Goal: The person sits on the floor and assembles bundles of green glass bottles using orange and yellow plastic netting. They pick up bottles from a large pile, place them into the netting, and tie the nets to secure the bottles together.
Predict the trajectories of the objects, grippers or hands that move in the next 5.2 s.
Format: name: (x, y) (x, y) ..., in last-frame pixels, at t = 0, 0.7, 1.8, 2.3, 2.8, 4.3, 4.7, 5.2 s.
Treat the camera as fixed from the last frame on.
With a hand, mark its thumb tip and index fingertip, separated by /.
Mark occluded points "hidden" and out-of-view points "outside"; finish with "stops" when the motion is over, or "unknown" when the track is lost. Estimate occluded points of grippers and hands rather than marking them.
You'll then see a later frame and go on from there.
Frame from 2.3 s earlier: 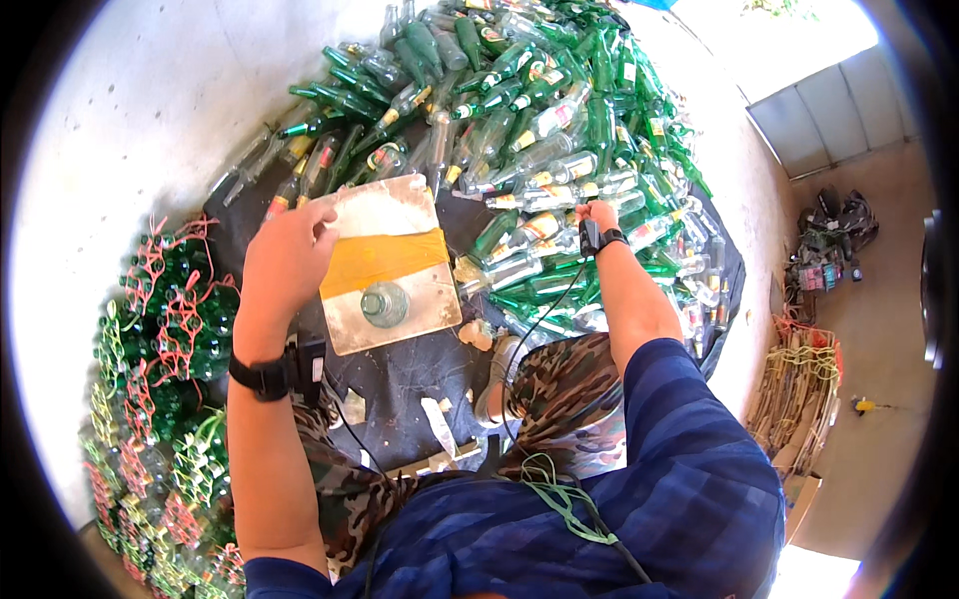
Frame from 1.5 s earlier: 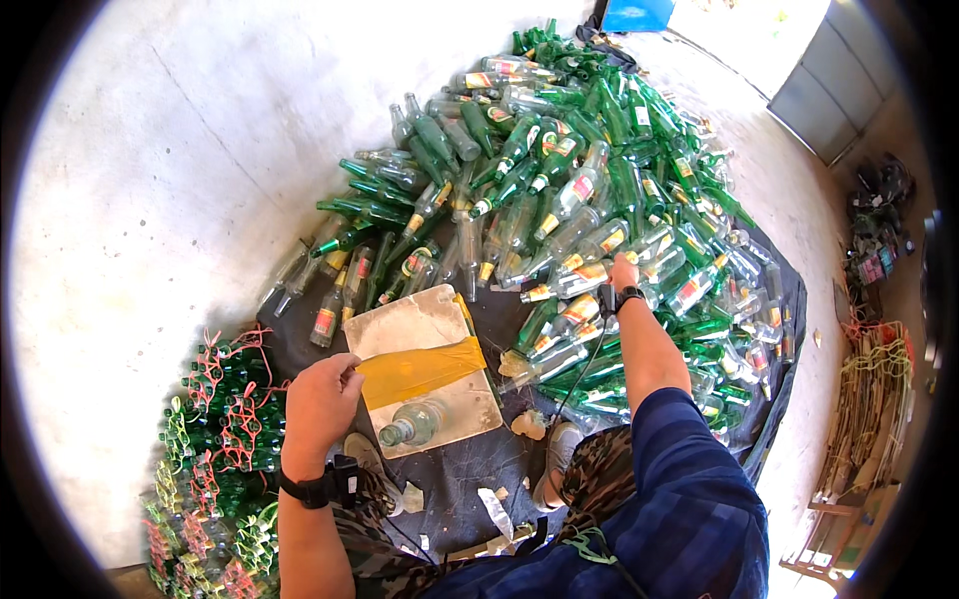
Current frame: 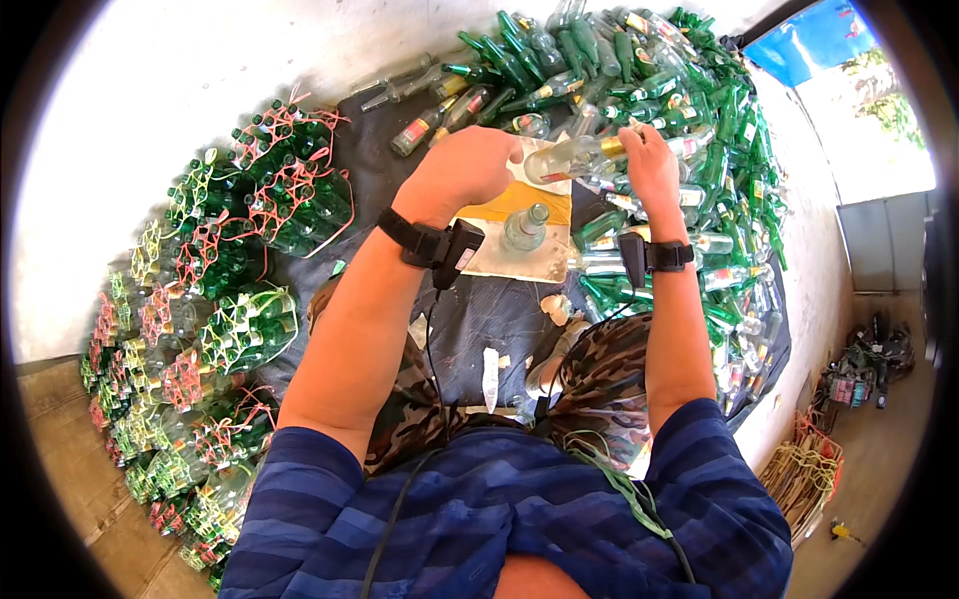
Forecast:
clear bottle with gold neck foil: (571, 157) (536, 179) (527, 190) stops
clear bottle with gold neck foil: hidden hidden hidden hidden hidden (681, 258) (664, 219) (573, 135)
small crumpled white scrap: hidden hidden hidden hidden (666, 170) hidden hidden (631, 116)
left hand: (503, 167)/(511, 159) (493, 171)/(505, 171) (501, 179)/(505, 170) (490, 181)/(493, 163) (489, 152)/(484, 144) (495, 134)/(495, 126) (500, 126)/(504, 123) (489, 124)/(491, 117)
right hand: (626, 131)/(631, 138) (547, 155)/(568, 157) (523, 176)/(539, 165) (539, 184)/(553, 161) (654, 180)/(659, 178) (665, 251)/(664, 256) (685, 230)/(687, 231) (625, 124)/(628, 124)

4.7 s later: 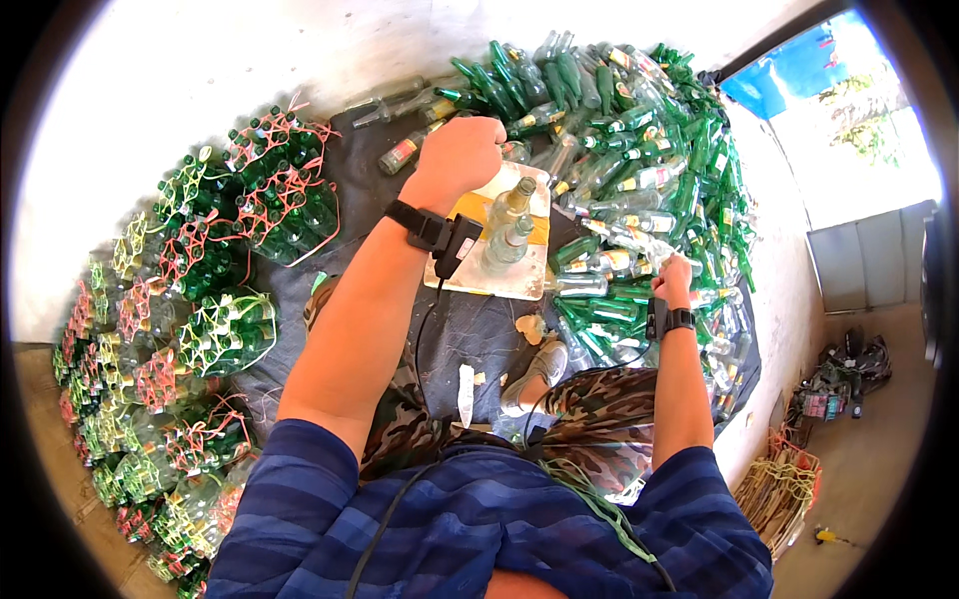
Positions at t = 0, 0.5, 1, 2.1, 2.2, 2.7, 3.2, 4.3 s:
clear bottle with gold neck foil: (637, 243) (560, 162) (531, 165) (522, 166) (523, 166) (520, 164) (523, 169) (517, 172)
small crumpled white scrap: hidden (611, 145) (556, 139) hidden hidden (526, 140) (532, 142) (640, 171)
left hand: (494, 147)/(497, 145) (484, 144)/(485, 139) (483, 148)/(486, 144) (490, 163)/(485, 160) (491, 164)/(486, 161) (490, 165)/(486, 160) (481, 163)/(484, 162) (490, 160)/(486, 157)
right hand: (657, 253)/(658, 254) (605, 152)/(608, 152) (548, 148)/(560, 148) (522, 160)/(539, 153) (519, 160)/(537, 151) (516, 157)/(530, 150) (519, 162)/(530, 152) (630, 177)/(630, 173)

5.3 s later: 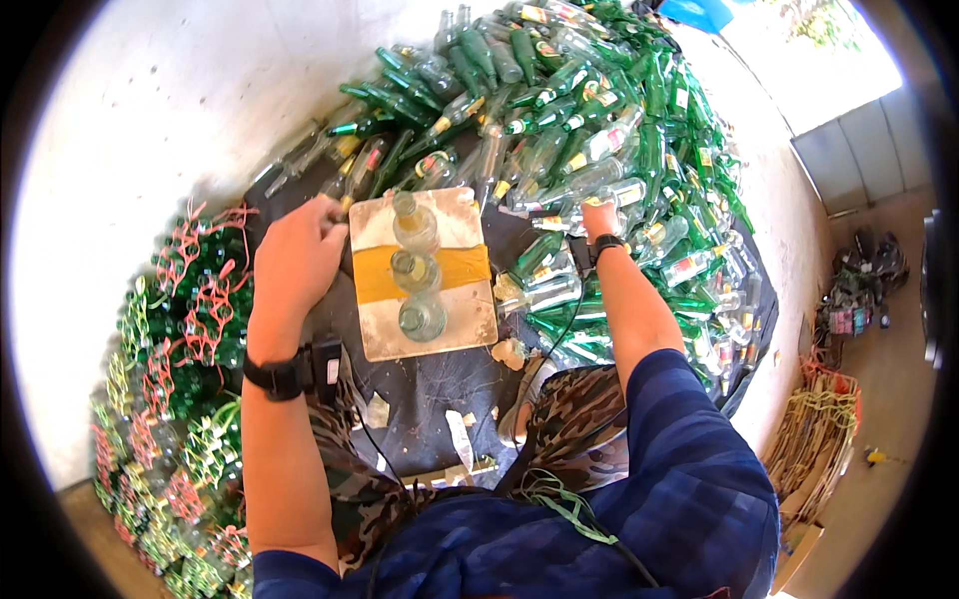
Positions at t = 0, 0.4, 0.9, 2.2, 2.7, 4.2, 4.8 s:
clear glass bottle: (421, 317) (421, 317) (421, 317) (421, 317) (421, 317) (424, 347) (420, 329)
clear bottle with gold neck foil: (569, 223) (580, 220) (612, 206) (387, 207) (342, 259) (363, 235) (396, 198)
small crumpled white scrap: hidden hidden hidden (521, 102) (453, 129) (420, 127) (413, 127)
left hand: (338, 228)/(333, 212) (341, 235)/(334, 218) (351, 229)/(343, 216) (325, 209)/(335, 202) (330, 217)/(336, 208) (436, 329)/(438, 284) (424, 324)/(421, 301)
right hand: (581, 205)/(597, 210) (573, 200)/(611, 201) (602, 211)/(614, 194) (519, 110)/(515, 110) (444, 139)/(459, 136) (407, 154)/(419, 140) (399, 161)/(421, 142)

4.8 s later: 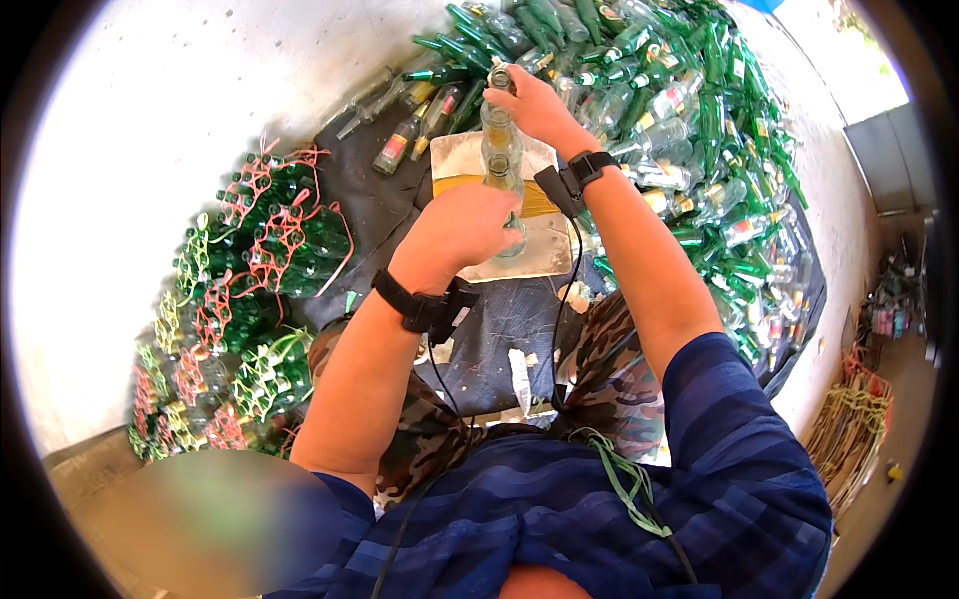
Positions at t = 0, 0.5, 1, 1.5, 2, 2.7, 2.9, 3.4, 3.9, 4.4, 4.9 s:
clear bottle with gold neck foil: (503, 175) (503, 175) (506, 187) (503, 193) stops
small crumpled white scrap: (499, 64) (498, 66) (496, 63) (493, 64) (498, 66) (493, 64) (493, 65) (479, 73) (490, 73) (530, 71) (661, 106)
left hand: (511, 236)/(508, 216) (458, 219)/(475, 191) (501, 185)/(498, 157) (499, 190)/(500, 165) (465, 164)/(471, 139) (508, 138)/(498, 117) (505, 142)/(493, 123) (499, 148)/(491, 124) (477, 146)/(479, 126) (443, 140)/(450, 124) (444, 146)/(443, 128)
right hand: (487, 92)/(505, 79) (484, 93)/(502, 77) (484, 91)/(501, 83) (480, 92)/(496, 79) (483, 92)/(500, 82) (489, 96)/(507, 89) (488, 96)/(506, 88) (479, 103)/(490, 92) (486, 107)/(494, 92) (523, 106)/(530, 80) (650, 122)/(655, 109)

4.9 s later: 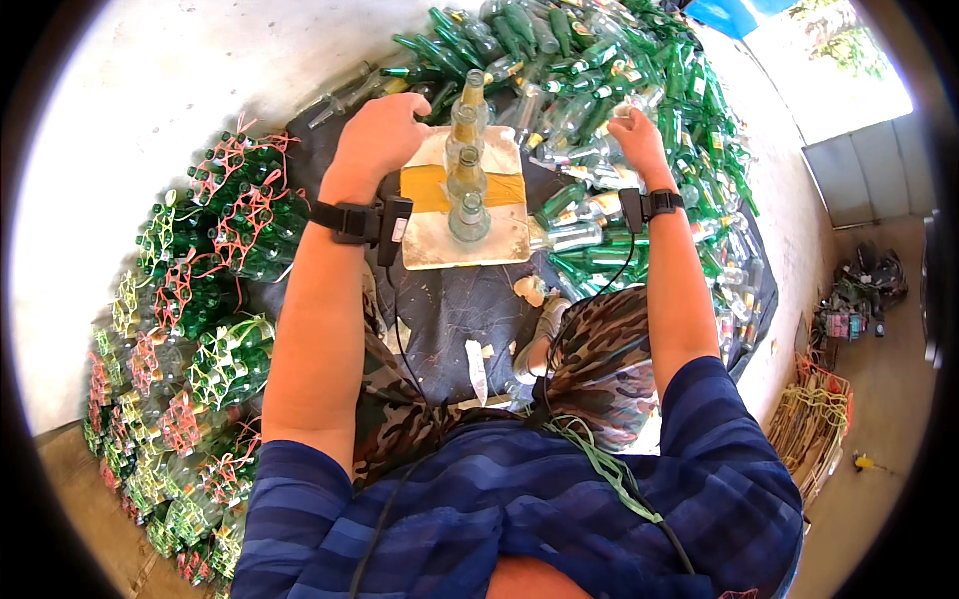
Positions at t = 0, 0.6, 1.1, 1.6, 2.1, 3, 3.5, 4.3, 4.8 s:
clear bottle with gold neck foil: hidden (608, 178) (608, 184) (611, 182) (645, 89) (360, 99) (393, 184) (423, 210) (428, 213)
small crumpled white scrap: (622, 111) hidden hidden hidden hidden (610, 92) (613, 104) (496, 123) (461, 139)
left hand: (423, 128)/(423, 113) (407, 122)/(402, 108) (389, 113)/(383, 99) (392, 119)/(387, 101) (463, 98)/(477, 69) (387, 113)/(363, 96) (409, 159)/(389, 152) (444, 195)/(428, 186) (448, 197)/(431, 183)
right hand: (611, 125)/(616, 114) (599, 201)/(600, 201) (569, 175)/(563, 179) (595, 172)/(589, 175) (617, 115)/(617, 123) (605, 91)/(600, 93) (604, 106)/(600, 106) (493, 157)/(490, 131) (468, 170)/(469, 151)

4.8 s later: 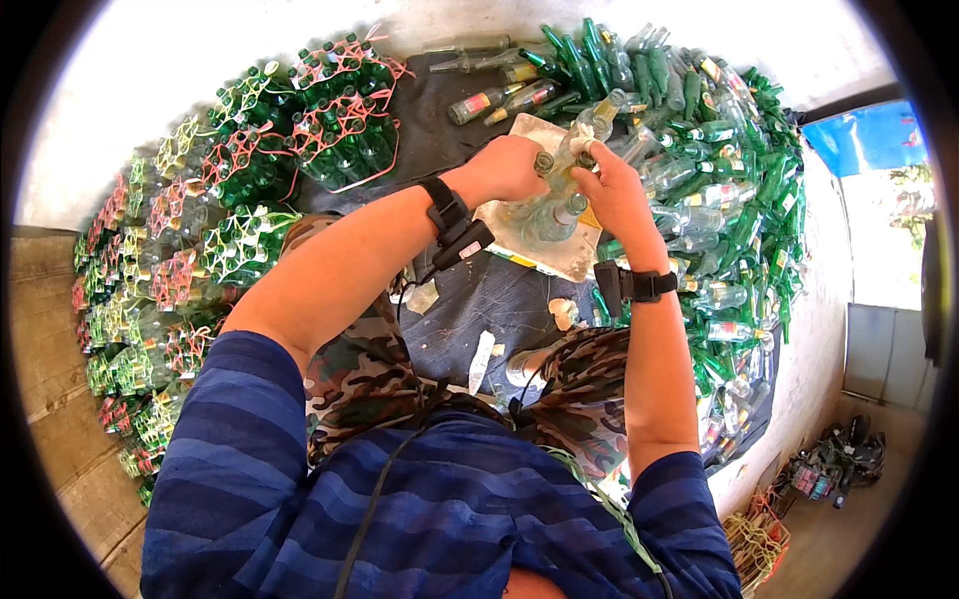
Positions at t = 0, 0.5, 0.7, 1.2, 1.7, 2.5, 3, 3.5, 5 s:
small crumpled white scrap: (581, 144) (588, 148) (592, 147) (636, 124) (604, 115) (608, 114) (640, 118) (701, 199) hidden
left hand: (544, 190)/(533, 169) (526, 186)/(533, 163) (503, 158)/(516, 146) (513, 96)/(518, 99) (527, 92)/(533, 94) (524, 101)/(528, 97) (521, 103)/(524, 101) (524, 98)/(527, 92) (510, 107)/(508, 92)
right hand: (575, 173)/(584, 158) (583, 174)/(586, 159) (584, 178)/(589, 160) (624, 144)/(628, 132) (594, 139)/(598, 121) (599, 142)/(602, 126) (629, 149)/(635, 128) (693, 209)/(696, 204) (615, 246)/(620, 249)

